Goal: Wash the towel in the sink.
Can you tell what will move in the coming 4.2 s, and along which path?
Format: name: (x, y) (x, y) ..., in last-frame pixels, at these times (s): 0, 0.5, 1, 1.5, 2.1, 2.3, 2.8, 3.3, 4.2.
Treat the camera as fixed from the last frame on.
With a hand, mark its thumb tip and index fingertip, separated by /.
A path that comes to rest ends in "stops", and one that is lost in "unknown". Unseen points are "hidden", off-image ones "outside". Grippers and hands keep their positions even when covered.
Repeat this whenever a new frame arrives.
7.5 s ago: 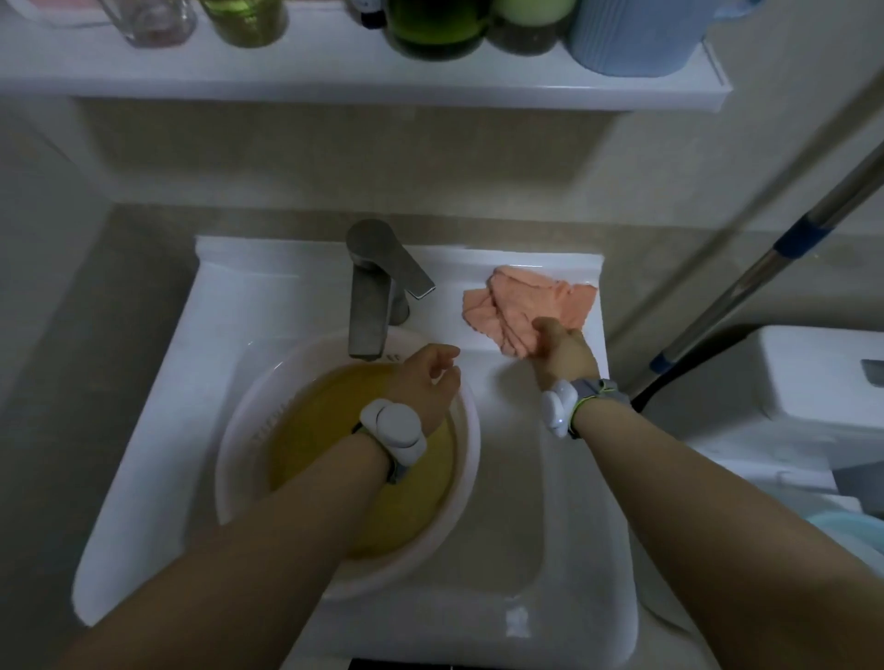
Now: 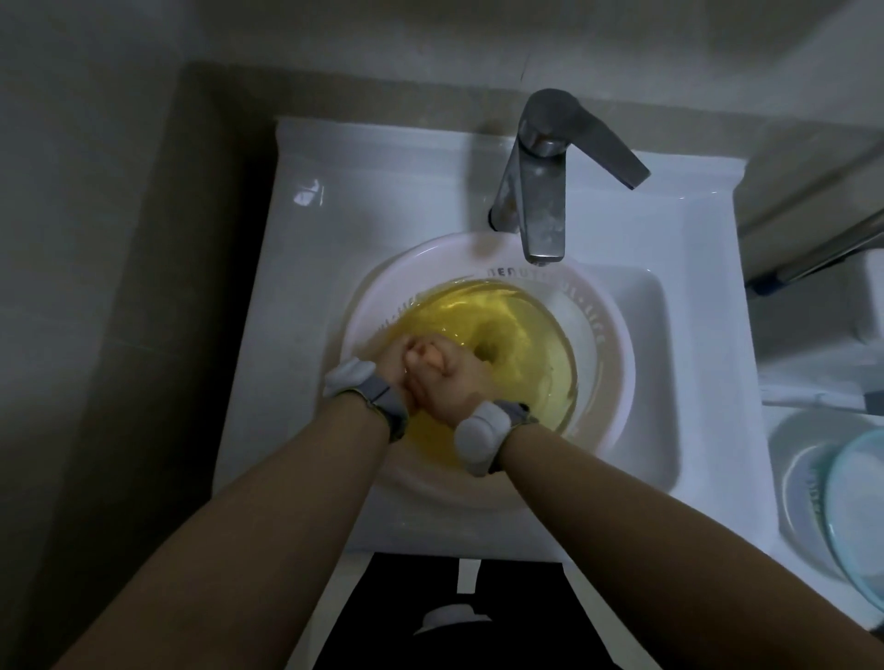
salmon-pink towel: (430, 358) (438, 377) (457, 359) (444, 327) (442, 333) (434, 315) (434, 322) (428, 280) (429, 317)
right hand: (409, 353)/(407, 360) (443, 324)/(456, 342) (470, 364)/(465, 334) (462, 316)/(448, 292) (465, 287)/(465, 272) (479, 281)/(489, 285) (438, 277)/(440, 230) (493, 199)/(503, 194) (419, 316)/(427, 276)

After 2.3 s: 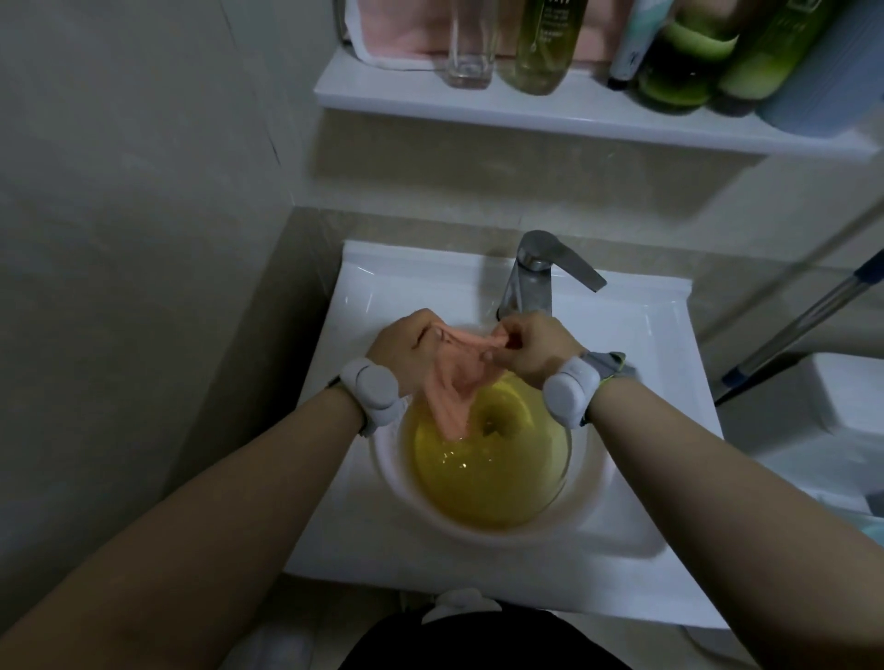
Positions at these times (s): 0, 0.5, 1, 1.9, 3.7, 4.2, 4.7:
salmon-pink towel: (457, 373) (459, 374) (455, 344) (453, 376) (462, 378) (474, 399) (465, 381)
left hand: (436, 325)/(436, 340) (457, 318)/(454, 324) (457, 344)/(458, 335) (439, 356)/(472, 367) (468, 359)/(478, 377) (488, 371)/(489, 393) (481, 409)/(484, 405)
right hand: (491, 350)/(498, 353) (462, 342)/(464, 312) (501, 291)/(507, 287) (447, 372)/(454, 344) (478, 336)/(463, 367) (444, 350)/(471, 350) (463, 374)/(461, 369)

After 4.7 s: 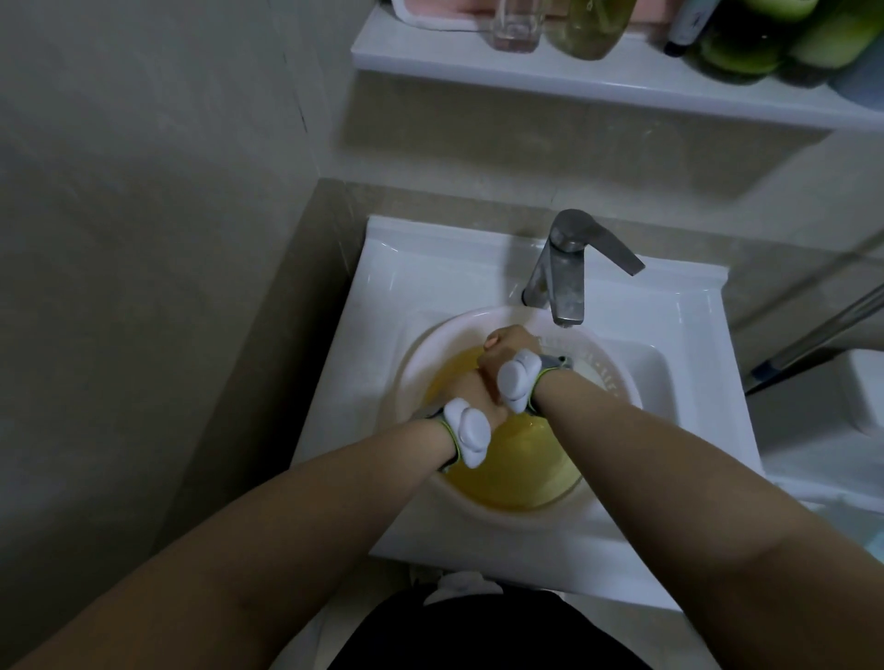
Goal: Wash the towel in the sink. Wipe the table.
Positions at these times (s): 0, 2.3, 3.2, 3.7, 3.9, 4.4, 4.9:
salmon-pink towel: (490, 362) (472, 366) (437, 453) outside outside hidden hidden
left hand: (505, 392)/(509, 387) (494, 386)/(491, 391) (374, 469)/(386, 437) outside outside unknown
right hand: (487, 355)/(487, 350) (485, 330)/(475, 335) (484, 407)/(509, 416) outside outside unknown

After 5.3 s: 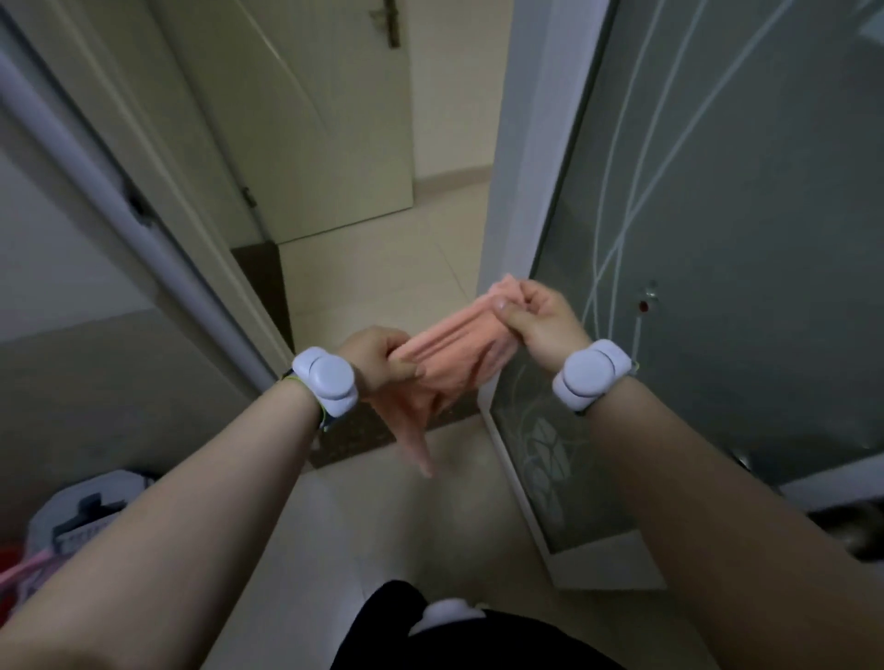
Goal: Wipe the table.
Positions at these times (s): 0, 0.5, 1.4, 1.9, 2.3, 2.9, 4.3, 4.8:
salmon-pink towel: (445, 363) (395, 287) (347, 179) (370, 99) (387, 80) (398, 52) (546, 9) outside
left hand: (423, 368)/(413, 364) (322, 277)/(312, 276) (312, 138)/(307, 137) (344, 79)/(341, 79) (387, 50)/(390, 52) (406, 33)/(416, 24) outside outside
right hand: (496, 306)/(494, 308) (451, 206)/(447, 199) (375, 138)/(381, 136) (408, 87)/(406, 81) (391, 49)/(388, 50) (414, 37)/(414, 41) outside outside

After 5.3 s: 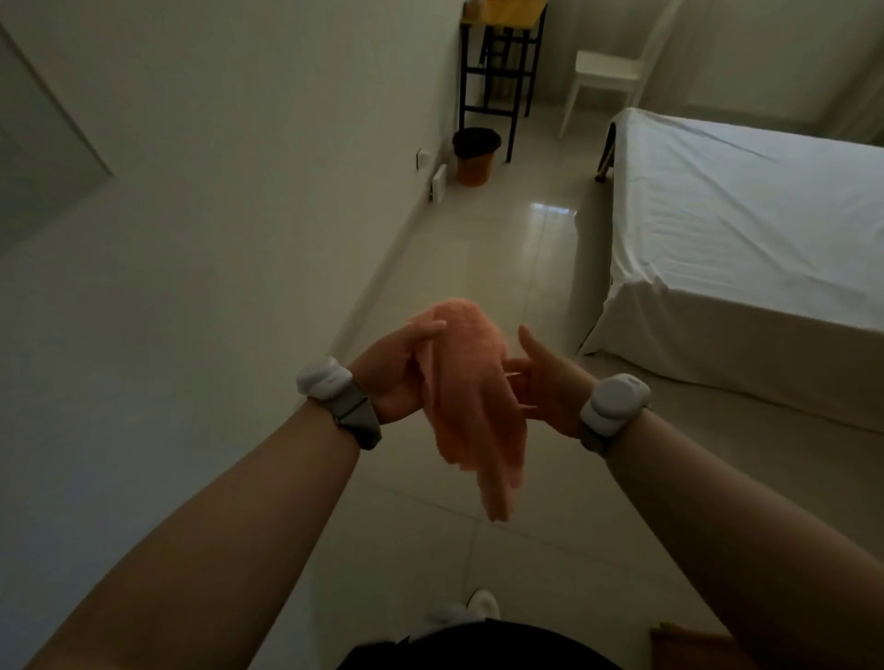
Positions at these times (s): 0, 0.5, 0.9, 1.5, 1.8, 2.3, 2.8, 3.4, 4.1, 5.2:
salmon-pink towel: (470, 394) (459, 247) (471, 197) (536, 141) (546, 107) (536, 86) (540, 75) (565, 32) outside outside
left hand: (450, 327)/(471, 327) (425, 258)/(436, 263) (440, 176)/(435, 176) (511, 126)/(505, 132) (517, 55)/(537, 81) (522, 60)/(525, 63) (535, 58)/(535, 61) (553, 27)/(553, 28) outside outside
right hand: (511, 333)/(481, 378) (513, 204)/(512, 217) (515, 169)/(515, 174) (562, 133)/(565, 134) (579, 69)/(575, 76) (559, 72)/(569, 74) (544, 71)/(549, 67) (576, 16)/(576, 25) outside outside

